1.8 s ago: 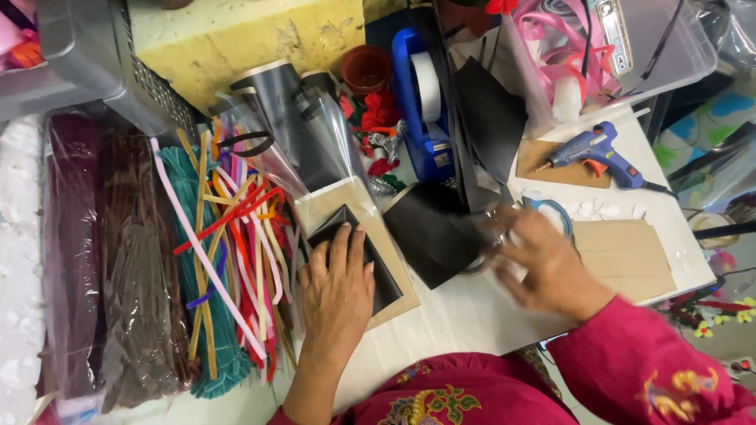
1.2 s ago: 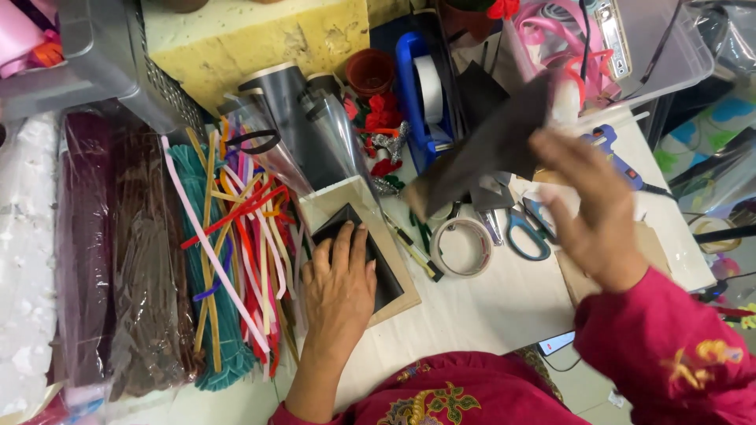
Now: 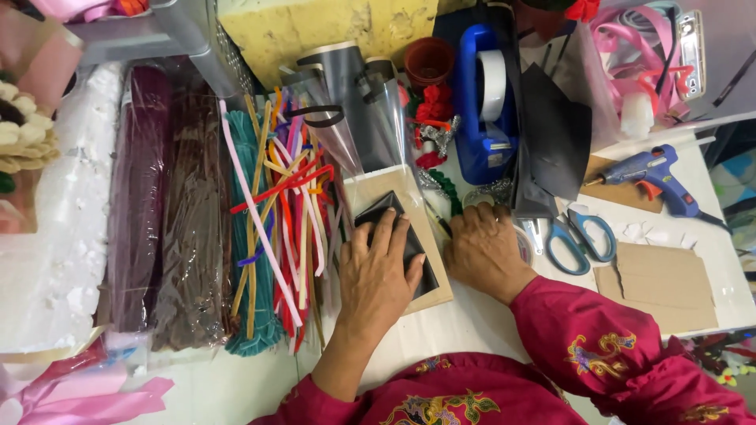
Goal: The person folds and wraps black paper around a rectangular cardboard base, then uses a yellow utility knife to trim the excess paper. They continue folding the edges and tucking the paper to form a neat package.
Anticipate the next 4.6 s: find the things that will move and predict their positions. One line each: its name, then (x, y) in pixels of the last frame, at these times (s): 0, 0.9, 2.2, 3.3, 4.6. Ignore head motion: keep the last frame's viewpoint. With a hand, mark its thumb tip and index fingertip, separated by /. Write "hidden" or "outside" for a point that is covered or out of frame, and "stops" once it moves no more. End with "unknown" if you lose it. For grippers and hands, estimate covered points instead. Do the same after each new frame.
yellow utility knife: (444, 227) (488, 316) (481, 328) (477, 319) (467, 292)
left hand: (421, 255)/(406, 219) (424, 259)/(403, 217) (436, 270)/(403, 219) stops
right hand: (450, 246)/(460, 235) (508, 337)/(501, 352) (497, 348)/(491, 365) (492, 339)/(496, 359) (480, 307)/(486, 326)

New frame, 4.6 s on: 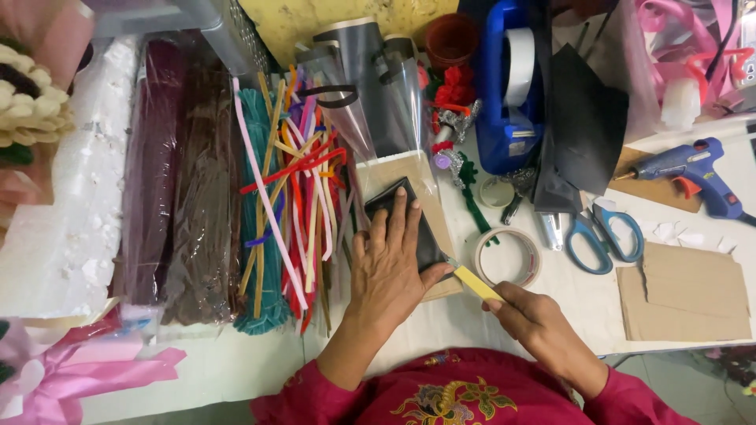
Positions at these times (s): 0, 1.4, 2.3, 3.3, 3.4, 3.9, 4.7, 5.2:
folded black paper piece: (410, 230) (411, 226) (394, 242) (438, 229) (437, 228) (474, 275) (460, 272) (462, 273)
yellow utility knife: (477, 286) (441, 211) (514, 209) hidden hidden hidden (532, 228) (532, 228)
left hand: (451, 264)/(415, 202) (453, 265)/(415, 200) (405, 246)/(370, 204) (431, 236)/(427, 205) (427, 240)/(410, 202) (464, 274)/(424, 212) (438, 273)/(427, 291) (443, 278)/(432, 291)
right hand: (491, 302)/(495, 321) (457, 226)/(455, 238) (529, 240)/(531, 208) (506, 210)/(518, 211) (505, 211)/(518, 174) (498, 239)/(487, 250) (493, 290)/(502, 296) (481, 277)/(489, 279)

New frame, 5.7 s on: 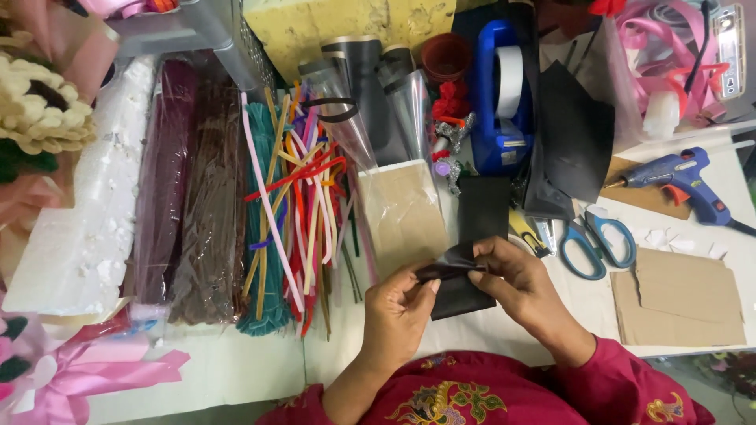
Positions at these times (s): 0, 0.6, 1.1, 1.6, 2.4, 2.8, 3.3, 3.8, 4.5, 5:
folded black paper piece: (457, 281) (459, 295) (457, 296) (450, 301) (431, 311) (419, 287) (410, 245) (421, 232) (409, 230) (412, 235)
left hand: (436, 284)/(440, 263) (443, 292)/(447, 266) (438, 290)/(443, 267) (433, 292)/(437, 260) (427, 294)/(442, 254) (421, 279)/(433, 250) (408, 258)/(410, 249) (412, 256)/(391, 235) (411, 252)/(407, 238) (395, 248)/(405, 232)
right hand: (473, 274)/(470, 262) (474, 279)/(458, 277) (496, 280)/(456, 284) (494, 277)/(465, 259) (438, 295)/(428, 291) (426, 273)/(427, 279) (431, 246)/(439, 250) (441, 236)/(448, 243) (428, 257)/(422, 247) (433, 239)/(433, 216)

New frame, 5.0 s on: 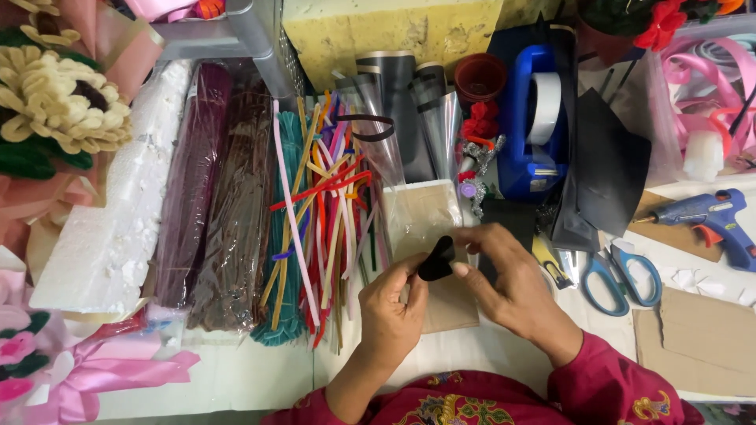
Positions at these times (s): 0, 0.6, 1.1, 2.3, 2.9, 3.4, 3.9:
folded black paper piece: (437, 260) (444, 265) (453, 255) (487, 293) (445, 300) (451, 297) (454, 301)
black and clear bouquet wrap with cardboard base: (416, 182) (416, 182) (416, 182) (406, 197) (436, 216) (443, 222) (448, 238)
left hand: (420, 271)/(431, 256) (427, 275)/(435, 260) (432, 263)/(411, 233) (430, 283)/(353, 231) (436, 304)/(385, 247) (429, 297)/(391, 240) (446, 302)/(376, 249)
right hand: (459, 265)/(460, 241) (452, 274)/(473, 281) (459, 262)/(459, 262) (484, 295)/(476, 282) (467, 307)/(472, 311) (474, 307)/(482, 311) (469, 311)/(482, 316)

